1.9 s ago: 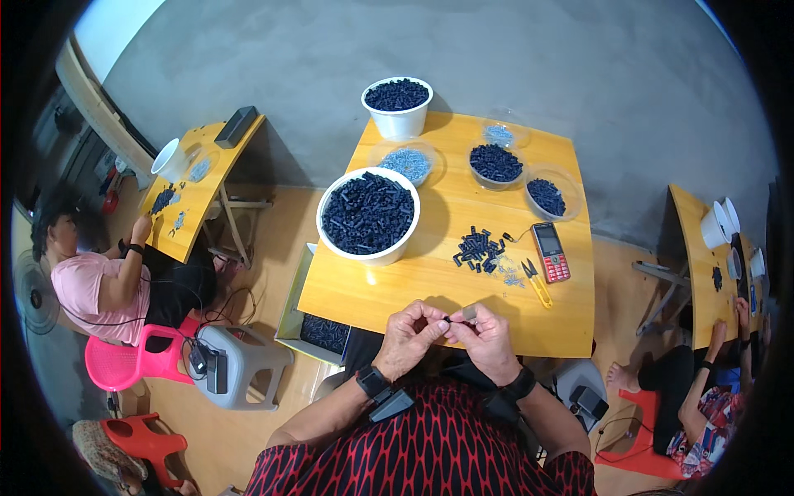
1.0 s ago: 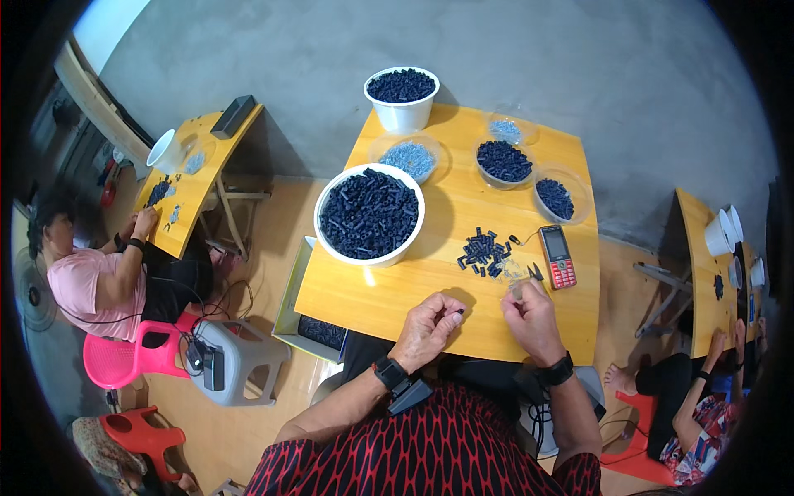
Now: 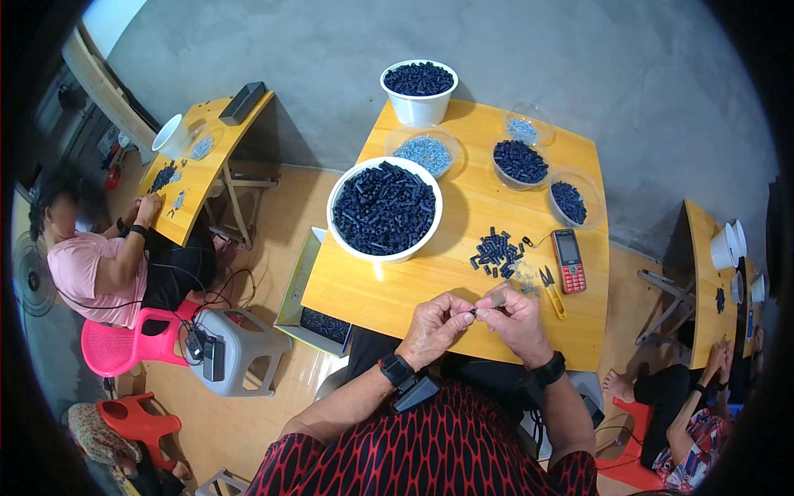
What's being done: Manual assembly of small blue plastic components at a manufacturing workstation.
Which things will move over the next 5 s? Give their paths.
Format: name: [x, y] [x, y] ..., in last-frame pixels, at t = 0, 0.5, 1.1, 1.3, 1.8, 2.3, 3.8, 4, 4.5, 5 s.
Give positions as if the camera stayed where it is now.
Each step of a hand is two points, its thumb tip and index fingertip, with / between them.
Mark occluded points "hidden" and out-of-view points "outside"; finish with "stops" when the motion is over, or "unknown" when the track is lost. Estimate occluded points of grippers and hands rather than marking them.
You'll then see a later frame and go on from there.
right hand: [482, 311]/[482, 309] [481, 313]/[480, 310] [480, 314]/[481, 312] [482, 320]/[481, 317] [485, 314]/[482, 313] [483, 255]/[481, 255] [483, 301]/[480, 299] [482, 301]/[481, 299] [475, 301]/[481, 306] [488, 308]/[489, 300]

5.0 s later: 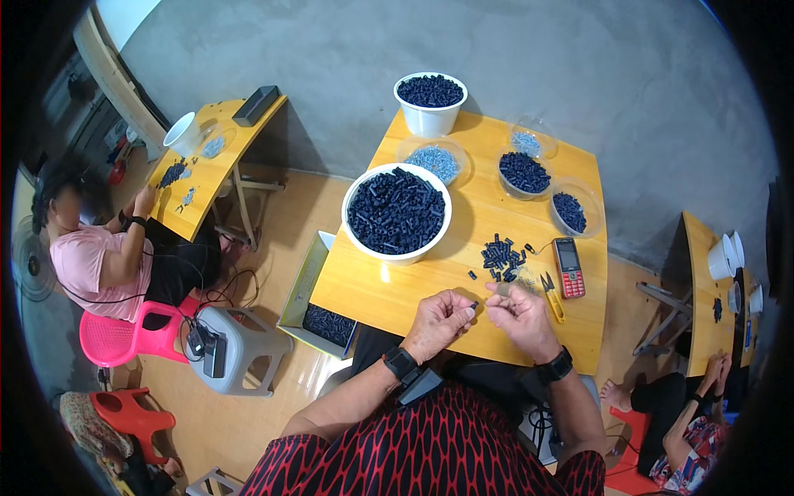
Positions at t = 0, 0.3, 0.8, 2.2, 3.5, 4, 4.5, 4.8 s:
small dark blue plastic piece: [474, 305] [476, 310] [475, 313] [478, 318] [287, 297] hidden hidden hidden
small dark blue plastic piece: [471, 274] [471, 274] [471, 274] [471, 274] [474, 285] [472, 321] [466, 322] [471, 313]
left hand: [472, 309]/[471, 309] [472, 308]/[473, 308] [472, 314]/[475, 316] [476, 315]/[475, 320] [288, 300]/[286, 301] [302, 298]/[294, 293] [462, 320]/[461, 317] [467, 315]/[466, 314]
right hand: [491, 310]/[491, 302] [475, 320]/[478, 302] [475, 321]/[483, 312] [474, 326]/[484, 318] [481, 286]/[483, 282] [475, 325]/[477, 320] [473, 328]/[474, 326] [526, 288]/[529, 287]

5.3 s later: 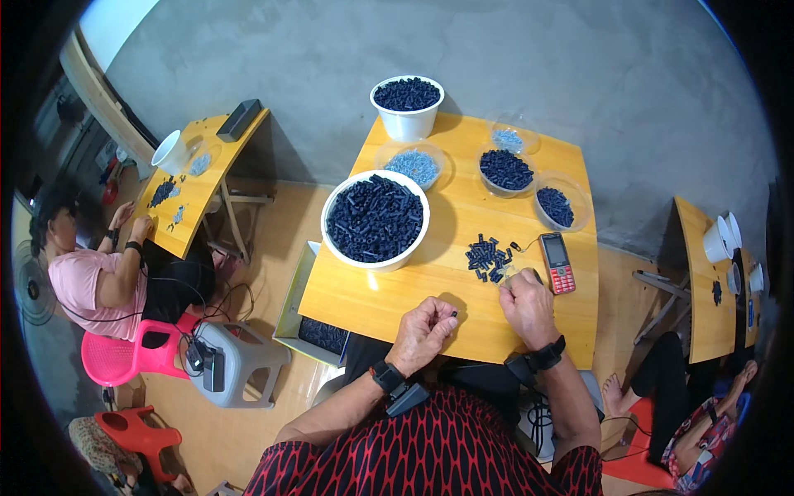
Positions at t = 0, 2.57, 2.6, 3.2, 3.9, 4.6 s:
right hand: [506, 292]/[512, 292] [499, 270]/[492, 265] [497, 270]/[490, 265] [491, 272]/[491, 270] [505, 277]/[508, 273] [465, 306]/[464, 300]

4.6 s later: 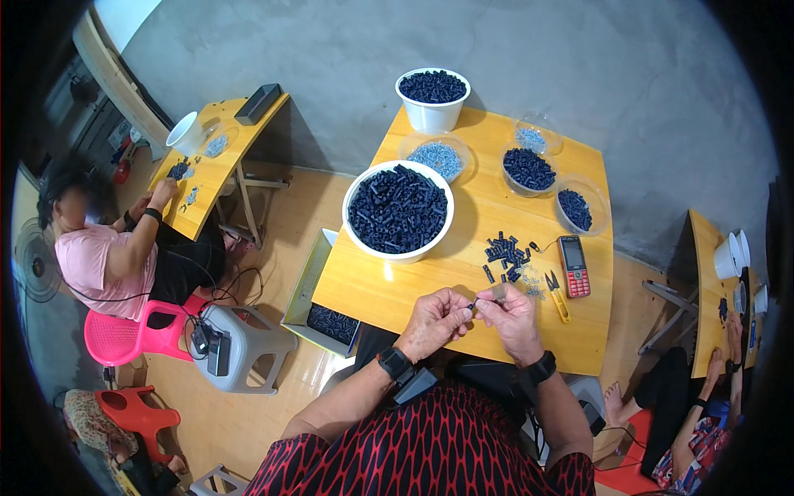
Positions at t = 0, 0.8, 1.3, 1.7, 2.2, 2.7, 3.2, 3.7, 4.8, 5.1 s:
left hand: [471, 310]/[469, 310] [472, 311]/[468, 311] [471, 312]/[468, 312] [471, 314]/[467, 313] [470, 313]/[467, 312] [470, 308]/[470, 311] [468, 314]/[467, 323] [464, 308]/[463, 314] [304, 303]/[296, 300] [391, 307]/[390, 299]
right hand: [481, 303]/[480, 297] [481, 305]/[479, 303] [479, 304]/[480, 304] [478, 310]/[479, 312] [476, 320]/[475, 306] [468, 322]/[479, 310] [470, 327]/[477, 325] [490, 300]/[496, 295] [508, 297]/[505, 291] [502, 308]/[500, 303]

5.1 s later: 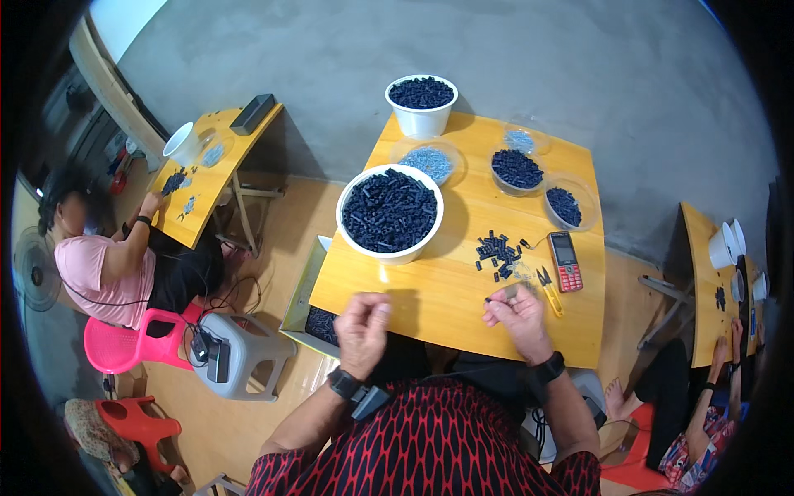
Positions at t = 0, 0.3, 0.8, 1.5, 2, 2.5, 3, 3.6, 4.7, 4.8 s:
small dark blue plastic piece: [488, 300] [469, 327] [471, 309] stops
left hand: [385, 306]/[383, 300] [465, 333]/[465, 326] [469, 314]/[469, 311] stops
right hand: [495, 305]/[492, 300] [479, 331]/[477, 326] [543, 297]/[545, 297] [527, 304]/[529, 302] [526, 302]/[530, 304] [512, 311]/[511, 308] [483, 310]/[483, 305] [482, 312]/[481, 310] [512, 278]/[510, 275] [510, 265]/[507, 261]

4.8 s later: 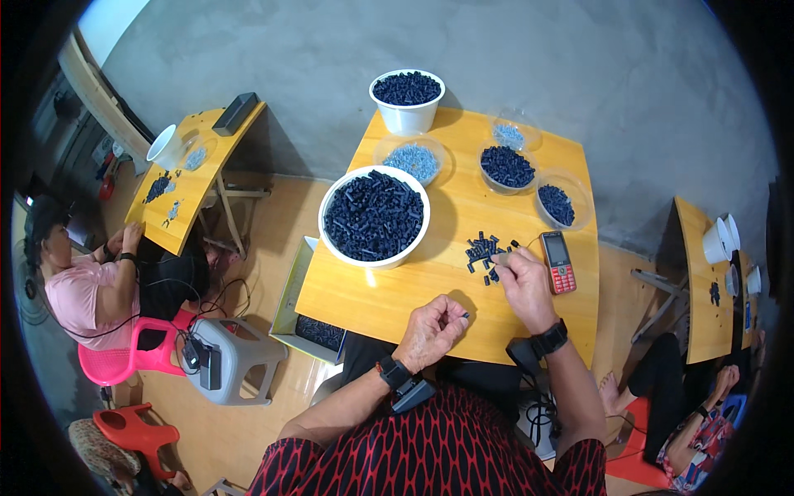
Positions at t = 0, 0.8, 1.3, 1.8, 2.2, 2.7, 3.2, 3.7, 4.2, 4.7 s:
right hand: [502, 268]/[499, 264] [489, 260]/[485, 259] [478, 242]/[478, 240] [498, 277]/[496, 270] [479, 304]/[476, 298] [475, 303]/[473, 297] [473, 302]/[472, 296] [472, 302]/[471, 298] stops

